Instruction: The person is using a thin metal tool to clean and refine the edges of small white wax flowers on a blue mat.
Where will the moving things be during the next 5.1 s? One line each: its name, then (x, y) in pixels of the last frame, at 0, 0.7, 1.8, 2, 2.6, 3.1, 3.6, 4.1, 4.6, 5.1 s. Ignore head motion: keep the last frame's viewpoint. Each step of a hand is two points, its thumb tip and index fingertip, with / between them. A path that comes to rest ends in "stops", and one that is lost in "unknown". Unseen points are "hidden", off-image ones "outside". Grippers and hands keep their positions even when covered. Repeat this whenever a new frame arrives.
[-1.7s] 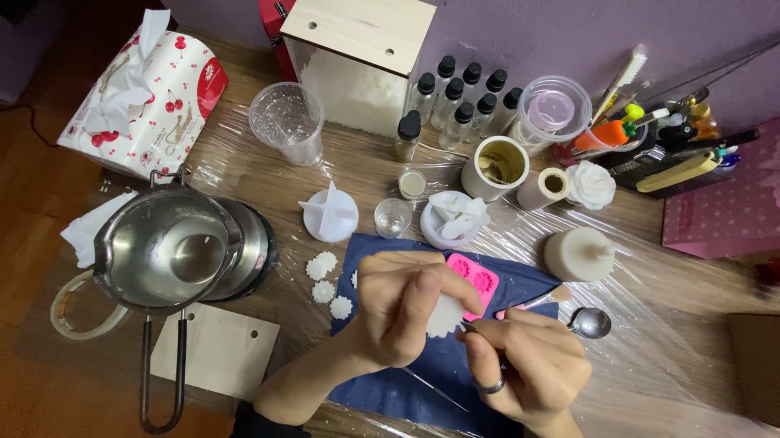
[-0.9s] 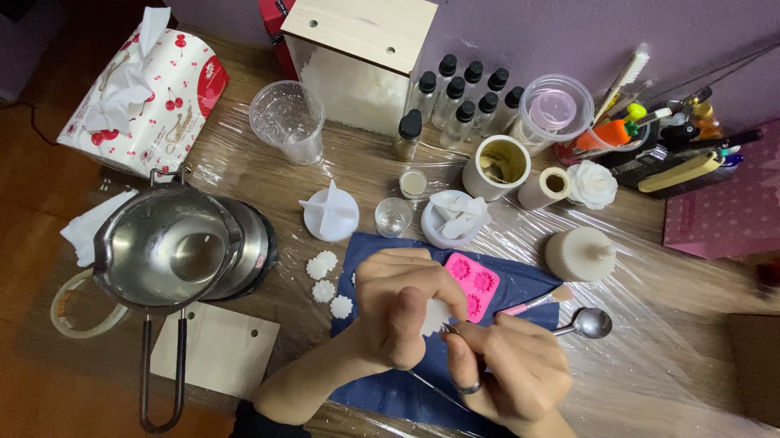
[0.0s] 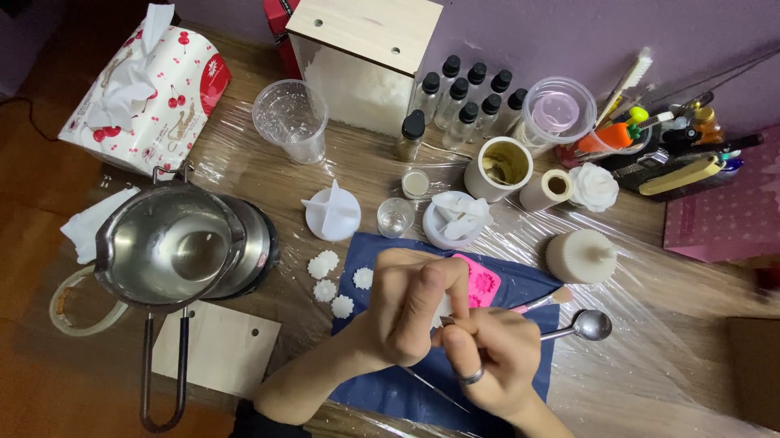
white wax flower: (440, 311) (441, 314) (448, 315) (448, 315) (479, 319) (444, 313) stops
thin metal tool: (448, 322) (453, 329) (453, 338) (462, 345) (478, 325) (460, 329) stops
left hand: (441, 278)/(460, 315) (444, 283)/(462, 308) (452, 281)/(469, 311) (453, 278)/(475, 308) (482, 291)/(488, 310) (435, 277)/(464, 309) (427, 262)/(464, 308) (446, 280)/(471, 312) (439, 271)/(464, 307) (441, 277)/(464, 310)
right hand: (450, 333)/(440, 344) (455, 342)/(453, 336) (461, 343)/(450, 360) (470, 351)/(458, 356) (481, 330)/(476, 341) (462, 338)/(460, 342) (457, 339)/(453, 334) (456, 341)/(458, 346) (463, 342)/(453, 358) (460, 345)/(456, 337)

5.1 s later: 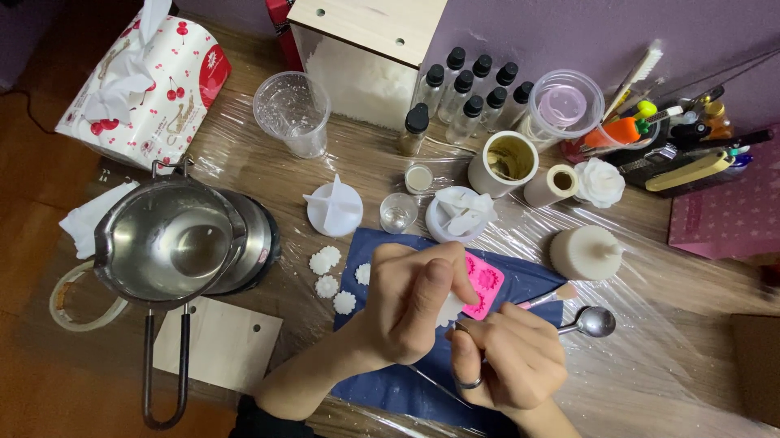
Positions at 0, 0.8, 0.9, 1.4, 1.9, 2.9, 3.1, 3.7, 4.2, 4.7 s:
thin metal tool: (461, 327) (460, 327) (460, 327) (457, 347) (457, 330) (463, 325) (457, 326) (459, 324) (459, 325) (464, 318)
left hand: (443, 271)/(466, 304) (459, 279)/(478, 309) (460, 279)/(479, 311) (443, 268)/(467, 314) (442, 263)/(474, 314) (441, 265)/(466, 302) (445, 270)/(466, 299) (451, 268)/(472, 307) (461, 271)/(482, 304) (451, 294)/(475, 301)
right hand: (461, 340)/(457, 332) (459, 339)/(461, 345) (460, 339)/(464, 348) (464, 356)/(460, 361) (458, 340)/(460, 341) (469, 336)/(463, 356) (457, 335)/(458, 342) (458, 335)/(463, 342) (460, 336)/(466, 351) (466, 329)/(453, 344)

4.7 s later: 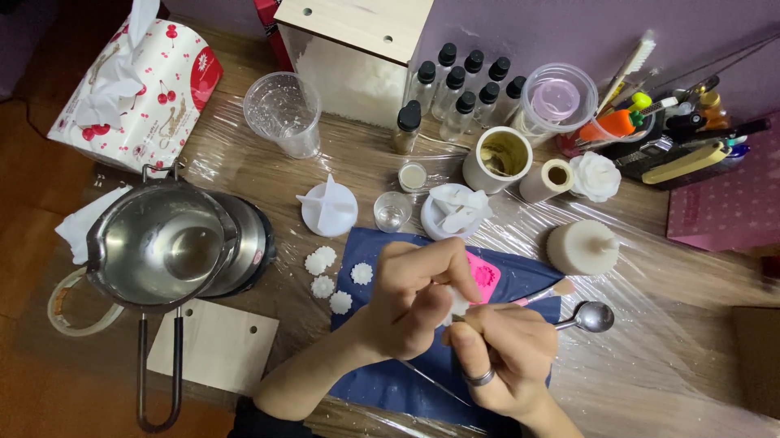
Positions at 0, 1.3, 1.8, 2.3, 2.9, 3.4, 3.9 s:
white wax flower: (455, 305) (444, 316) (441, 312) (443, 313) (450, 320) (439, 315) (444, 320)
thin metal tool: (459, 319) (460, 328) (480, 386) (460, 326) (459, 333) (461, 339) (459, 340)
left hand: (441, 297)/(469, 302) (420, 313)/(466, 315) (417, 298)/(465, 312) (421, 295)/(465, 311) (432, 305)/(471, 320) (422, 287)/(462, 315) (424, 293)/(470, 321)
right hand: (461, 329)/(449, 344) (458, 339)/(463, 347) (472, 345)/(470, 374) (457, 338)/(459, 340) (461, 342)/(469, 364) (461, 349)/(460, 354) (459, 350)/(465, 355)

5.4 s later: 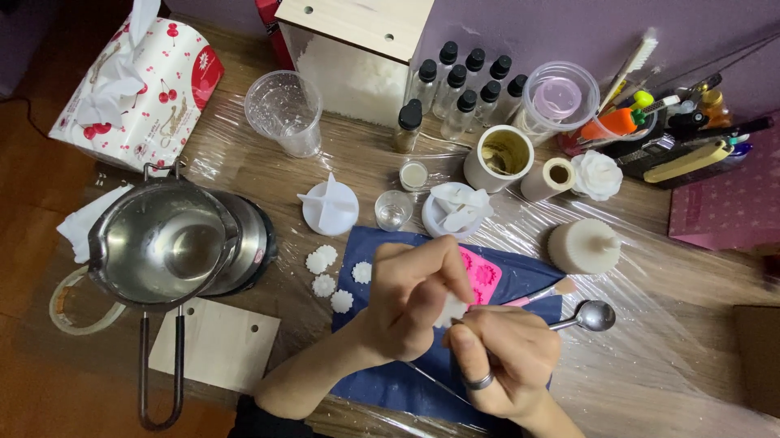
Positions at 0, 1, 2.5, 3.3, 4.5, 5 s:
thin metal tool: (457, 321) (456, 327) (462, 332) (468, 373) (458, 327) (459, 329)
left hand: (434, 290)/(463, 302) (434, 296)/(462, 309) (438, 281)/(466, 314) (441, 266)/(470, 305) (445, 276)/(472, 309) (434, 258)/(459, 305)
right hand: (462, 332)/(452, 346) (455, 339)/(458, 348) (461, 341)/(464, 351) (466, 336)/(460, 361) (460, 337)/(456, 355) (459, 336)/(460, 348)

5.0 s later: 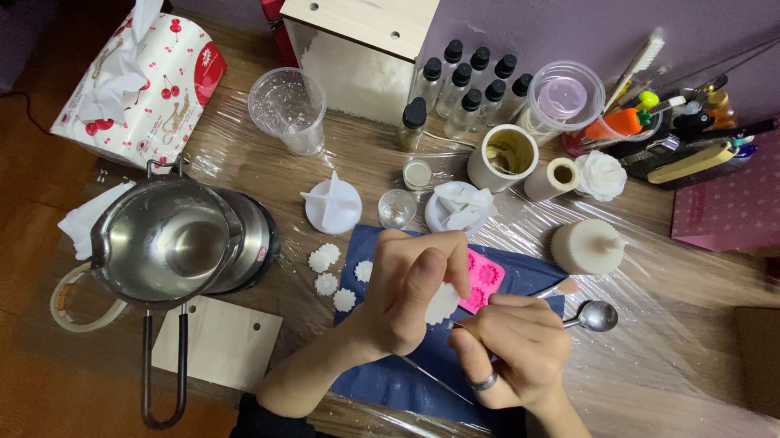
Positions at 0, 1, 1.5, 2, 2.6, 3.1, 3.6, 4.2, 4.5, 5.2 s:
white wax flower: (441, 304) (453, 311) (436, 301) (441, 308) (452, 310) (477, 303) (458, 306) (453, 312) stops
thin metal tool: (459, 326) (457, 323) (468, 333) (458, 323) (457, 323) (486, 362) (466, 323) (472, 325) (471, 328) (462, 328)
left hand: (436, 254)/(460, 302) (455, 266)/(469, 306) (432, 248)/(457, 293) (444, 257)/(462, 308) (453, 257)/(473, 312) (464, 278)/(494, 290) (440, 292)/(482, 305) (443, 281)/(476, 311) (449, 281)/(475, 314) (452, 278)/(476, 312)
right hand: (460, 334)/(461, 345) (460, 332)/(468, 351) (475, 339)/(471, 361) (459, 332)/(461, 341) (459, 330)/(469, 351) (494, 318)/(481, 347) (469, 330)/(462, 347) (474, 337)/(475, 348) (472, 337)/(474, 349) (463, 336)/(466, 347)

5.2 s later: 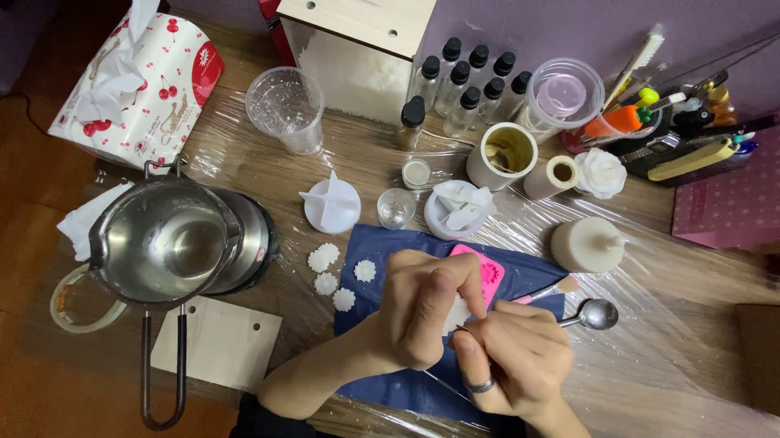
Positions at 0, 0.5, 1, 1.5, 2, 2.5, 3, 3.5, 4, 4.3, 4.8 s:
thin metal tool: (462, 328) (463, 364) (463, 330) (462, 324) (463, 320) (471, 380) (464, 327) (461, 327) (485, 379) (475, 327) (469, 331)
left hand: (451, 279)/(476, 313) (469, 293)/(479, 306) (443, 265)/(468, 304) (454, 273)/(472, 307) (457, 277)/(475, 305) (459, 275)/(477, 304) (452, 267)/(473, 308) (458, 281)/(476, 311) (446, 280)/(470, 307) (462, 262)/(474, 300) (464, 272)/(470, 316)
right hand: (463, 336)/(466, 347) (470, 340)/(473, 364) (464, 340)/(466, 350) (464, 333)/(469, 349) (465, 329)/(472, 351) (470, 345)/(468, 368) (466, 340)/(467, 351) (464, 335)/(470, 357) (487, 345)/(478, 371) (479, 336)/(478, 353) (469, 339)/(478, 352)

